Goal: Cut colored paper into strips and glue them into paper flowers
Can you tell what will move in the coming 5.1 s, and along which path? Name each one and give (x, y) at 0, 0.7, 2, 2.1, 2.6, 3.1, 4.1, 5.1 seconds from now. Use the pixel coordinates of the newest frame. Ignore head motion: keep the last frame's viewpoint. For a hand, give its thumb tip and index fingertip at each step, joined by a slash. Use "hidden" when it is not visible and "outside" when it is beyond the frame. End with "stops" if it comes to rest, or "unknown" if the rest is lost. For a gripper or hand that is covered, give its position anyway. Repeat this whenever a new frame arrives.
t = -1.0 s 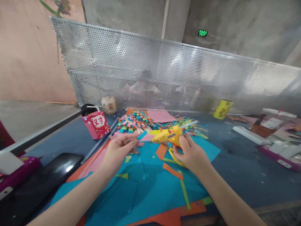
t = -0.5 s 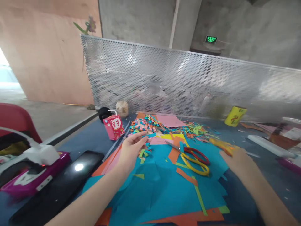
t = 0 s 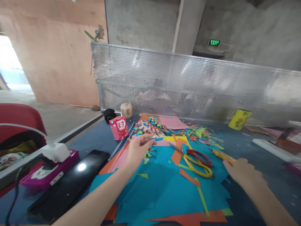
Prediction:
yellow hot glue gun: (228, 158) (232, 163) stops
paper flower with green center and orange tails: (149, 154) (147, 152) (160, 151) (161, 152) (163, 146) (162, 148) (163, 146) (163, 143)
small blue paper strip: hidden (140, 135) hidden hidden (150, 136) (151, 138) hidden hidden
left hand: (155, 140)/(155, 135) (146, 135)/(144, 132) (149, 135)/(146, 133) (150, 137)/(148, 134) (154, 139)/(154, 136) (157, 141)/(155, 138) (157, 139)/(155, 131) (159, 145)/(151, 142)
right hand: (226, 155)/(237, 161) (156, 154)/(151, 151) (162, 152)/(160, 146) (163, 152)/(161, 146) (166, 146)/(165, 135) (166, 146)/(164, 137) (167, 144)/(166, 135) (171, 152)/(164, 154)

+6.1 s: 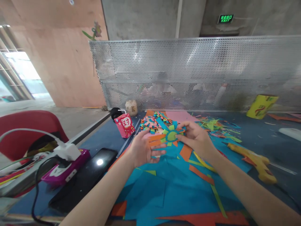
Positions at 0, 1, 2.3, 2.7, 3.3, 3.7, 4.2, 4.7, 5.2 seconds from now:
yellow hot glue gun: (252, 158) (252, 158) (244, 153) (229, 146) (196, 132) (198, 130) (195, 129) (200, 130) (231, 147)
paper flower with green center and orange tails: (172, 136) (162, 131) (160, 129) (162, 131) (162, 134) (162, 133) (161, 133) (159, 131) (163, 133)
left hand: (151, 129)/(162, 139) (160, 134)/(153, 124) (158, 133)/(152, 125) (159, 134)/(153, 128) (161, 136)/(156, 132) (160, 136)/(156, 131) (160, 136)/(156, 131) (158, 134)/(153, 129) (160, 138)/(160, 133)
right hand: (176, 136)/(178, 131) (173, 135)/(174, 138) (232, 144)/(248, 155) unknown

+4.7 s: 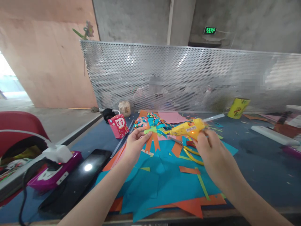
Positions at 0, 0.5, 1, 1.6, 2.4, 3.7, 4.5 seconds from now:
yellow hot glue gun: (188, 128) (215, 142) (218, 146) stops
paper flower with green center and orange tails: (153, 130) (156, 132) (163, 146) (169, 136) (176, 143) (168, 141) (169, 144)
left hand: (152, 133)/(147, 129) (154, 136)/(154, 132) (158, 147)/(163, 138) (152, 137)/(154, 129) (165, 153)/(167, 138) (158, 137)/(157, 130) (160, 138)/(159, 131)
right hand: (199, 141)/(197, 137) (214, 141)/(221, 140) (167, 145)/(165, 140) (172, 135)/(175, 134) (183, 143)/(182, 141) (173, 143)/(176, 140) (172, 144)/(173, 141)

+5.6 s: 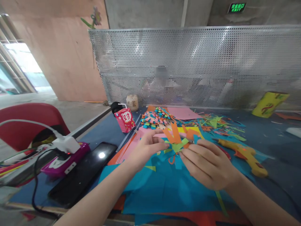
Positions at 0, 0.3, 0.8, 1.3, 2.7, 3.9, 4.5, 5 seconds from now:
paper flower with green center and orange tails: (177, 146) (177, 146) (178, 146) (177, 145) (175, 155) (172, 149) (174, 144) (180, 143)
right hand: (187, 161)/(181, 159) (189, 161)/(181, 159) (190, 161)/(182, 159) (181, 144)/(183, 143) (177, 148)/(177, 148) (177, 148)/(178, 147) (178, 144)/(183, 145) (190, 150)/(185, 151)

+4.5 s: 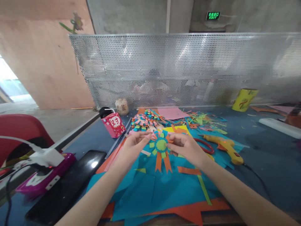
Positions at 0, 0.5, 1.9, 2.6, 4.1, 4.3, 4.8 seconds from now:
paper flower with green center and orange tails: (161, 145) (165, 143) (164, 143) (166, 142) (168, 132) (167, 136) (168, 141)
left hand: (152, 133)/(152, 133) (150, 135)/(153, 139) (158, 154)/(170, 143) (160, 153)/(168, 138) (149, 137)/(149, 123) (149, 140)/(149, 129) (162, 150)/(170, 140)
right hand: (165, 145)/(170, 145) (174, 149)/(169, 150) (171, 147)/(169, 148) (173, 144)/(171, 144) (175, 137)/(174, 138) (170, 141)/(170, 141) (169, 149)/(167, 148)

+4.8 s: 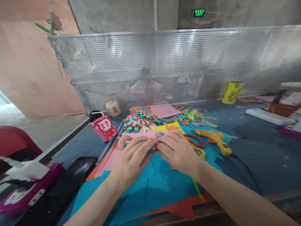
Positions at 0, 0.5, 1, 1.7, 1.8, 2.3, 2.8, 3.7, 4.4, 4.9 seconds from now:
paper flower with green center and orange tails: (157, 141) (154, 143) (157, 137) (163, 126) (164, 125) (160, 130) (159, 131) (160, 128) (163, 125) (167, 124)
left hand: (151, 151)/(158, 139) (152, 152)/(155, 137) (155, 162)/(157, 141) (154, 202)/(167, 172) (148, 162)/(151, 141) (157, 147)/(151, 137) (158, 150)/(154, 142) (155, 143)/(149, 132) (156, 148)/(153, 135) unknown
right hand: (158, 149)/(157, 148) (160, 146)/(158, 145) (164, 141)/(162, 141) (168, 126)/(171, 131) (168, 126)/(171, 131) (164, 131)/(165, 132) (163, 132)/(167, 135) (165, 130)/(167, 132) (167, 127)/(170, 130) (172, 126)/(174, 127)

